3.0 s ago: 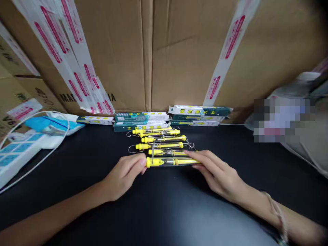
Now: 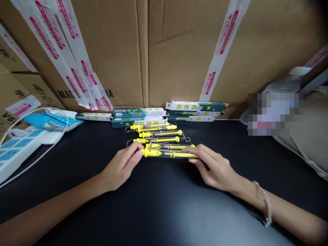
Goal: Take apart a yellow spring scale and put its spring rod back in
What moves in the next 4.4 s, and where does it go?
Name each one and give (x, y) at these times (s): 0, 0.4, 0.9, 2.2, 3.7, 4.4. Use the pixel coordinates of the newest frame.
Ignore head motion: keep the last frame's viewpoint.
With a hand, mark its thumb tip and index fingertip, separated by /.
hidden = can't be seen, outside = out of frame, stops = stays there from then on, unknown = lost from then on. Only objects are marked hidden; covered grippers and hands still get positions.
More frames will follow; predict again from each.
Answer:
yellow spring scale: (170, 154) (170, 157) (170, 156) (170, 154) (173, 161) (174, 162)
small yellow cap: (142, 152) (142, 155) (141, 155) (142, 153) (149, 162) (150, 163)
left hand: (142, 151)/(142, 158) (142, 149)/(135, 165) (141, 153)/(139, 162) (146, 155)/(146, 154) (147, 150)/(139, 170) (150, 155)/(142, 174)
right hand: (193, 160)/(183, 151) (193, 161)/(182, 153) (193, 160)/(183, 154) (193, 158)/(183, 150) (189, 163)/(173, 154) (188, 164)/(174, 155)

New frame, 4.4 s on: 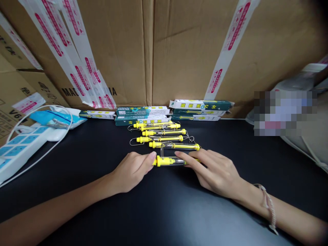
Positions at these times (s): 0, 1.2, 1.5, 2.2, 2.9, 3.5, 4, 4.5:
yellow spring scale: (178, 161) (178, 162) (178, 165) (180, 160) (181, 152) (191, 145) (206, 160) (213, 139)
small yellow cap: (154, 161) (153, 162) (153, 165) (150, 160) (135, 202) (161, 163) hidden hidden
left hand: (154, 154)/(146, 172) (157, 166)/(155, 160) (153, 153)/(147, 170) (155, 159)/(153, 167) (147, 186)/(148, 178) (162, 167)/(169, 161) (195, 151)/(191, 136) (183, 147)/(186, 133)
right hand: (192, 163)/(178, 154) (190, 164)/(179, 154) (189, 165)/(178, 156) (191, 163)/(180, 152) (191, 157)/(182, 147) (198, 153)/(193, 144) (203, 153)/(192, 151) (205, 142)/(203, 136)

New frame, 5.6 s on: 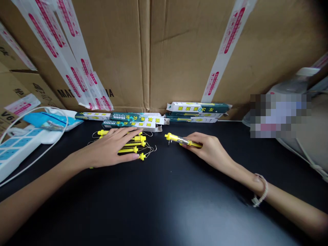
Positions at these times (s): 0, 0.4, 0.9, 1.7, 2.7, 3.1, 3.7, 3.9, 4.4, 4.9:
yellow spring scale: (183, 141) (187, 140) (189, 136) (178, 158) (177, 162) (183, 161) (186, 162) (186, 165) (188, 172) (186, 171)
bunch of yellow spring scales: (125, 144) (125, 143) (119, 140) (112, 142) stops
left hand: (137, 156)/(142, 130) (145, 158)/(147, 131) (132, 154)/(139, 131) (160, 162)/(160, 153) (163, 167)/(159, 163) (164, 172)/(158, 172) (167, 175)/(163, 174) (168, 176)/(164, 175) (164, 172)/(159, 177) (167, 175)/(161, 179)
right hand: (186, 145)/(180, 143) (188, 143)/(182, 135) (191, 139)/(187, 132) (183, 165)/(176, 153) (175, 169)/(170, 150) (178, 172)/(173, 165) (182, 173)/(176, 170) (174, 177)/(175, 176) (168, 181)/(174, 184) (168, 183)/(182, 193)

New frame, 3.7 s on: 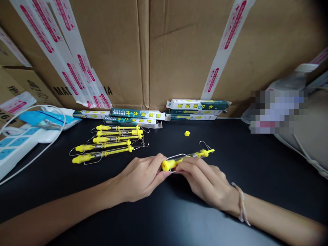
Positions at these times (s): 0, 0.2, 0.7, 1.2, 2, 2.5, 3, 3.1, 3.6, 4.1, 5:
yellow spring scale: (187, 159) (187, 162) (189, 169) (187, 168) (187, 166) (187, 166) (191, 169) (191, 171) (194, 177) (193, 175) (191, 164)
right hand: (183, 170)/(177, 167) (175, 174)/(176, 173) (169, 178)/(175, 181) (169, 180)/(184, 189) (178, 180)/(201, 188) (180, 169)/(174, 147) (182, 173)/(175, 172) (184, 174)/(175, 173) (188, 173)/(176, 172) (186, 167)/(177, 173) (172, 175)/(180, 188)

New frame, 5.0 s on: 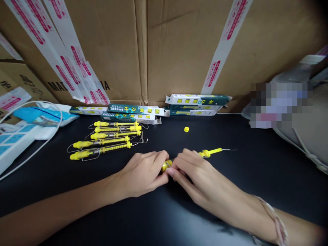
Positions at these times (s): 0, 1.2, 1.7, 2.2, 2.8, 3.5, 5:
yellow spring scale: (190, 159) (190, 157) (189, 155) (189, 152) (188, 154) (189, 156) (187, 158)
left hand: (168, 171)/(166, 167) (172, 165)/(164, 166) (173, 162)/(164, 164) stops
right hand: (170, 170)/(179, 183) (171, 164)/(177, 173) (175, 154)/(182, 169) (178, 160)/(181, 176) (179, 161)/(184, 178) (177, 155)/(178, 171) (182, 152)/(183, 168)

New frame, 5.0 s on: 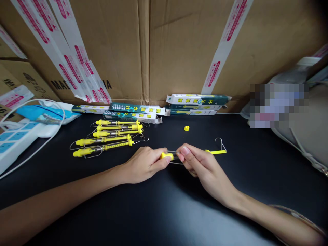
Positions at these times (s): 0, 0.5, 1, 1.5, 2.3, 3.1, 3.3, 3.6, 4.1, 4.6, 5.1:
yellow spring scale: (187, 154) (190, 157) (187, 150) (186, 149) (190, 154) (188, 161) (187, 157) (190, 163) (190, 166) (183, 180) (170, 158)
left hand: (171, 158)/(161, 166) (170, 148)/(160, 164) (169, 151)/(164, 167) (170, 154)/(162, 168) (168, 143)/(159, 164) (173, 146)/(164, 165) (172, 149)/(163, 166) (169, 140)/(160, 162) (180, 153)/(182, 147) (180, 154)/(174, 147) (182, 169)/(166, 158)
right hand: (182, 149)/(183, 164) (176, 155)/(176, 165) (178, 145)/(177, 160) (182, 144)/(180, 161) (183, 143)/(177, 155) (180, 143)/(180, 156) (181, 149)/(183, 149) (179, 163)/(174, 155) (178, 138)/(181, 143) (170, 150)/(173, 156) (174, 154)/(177, 160)

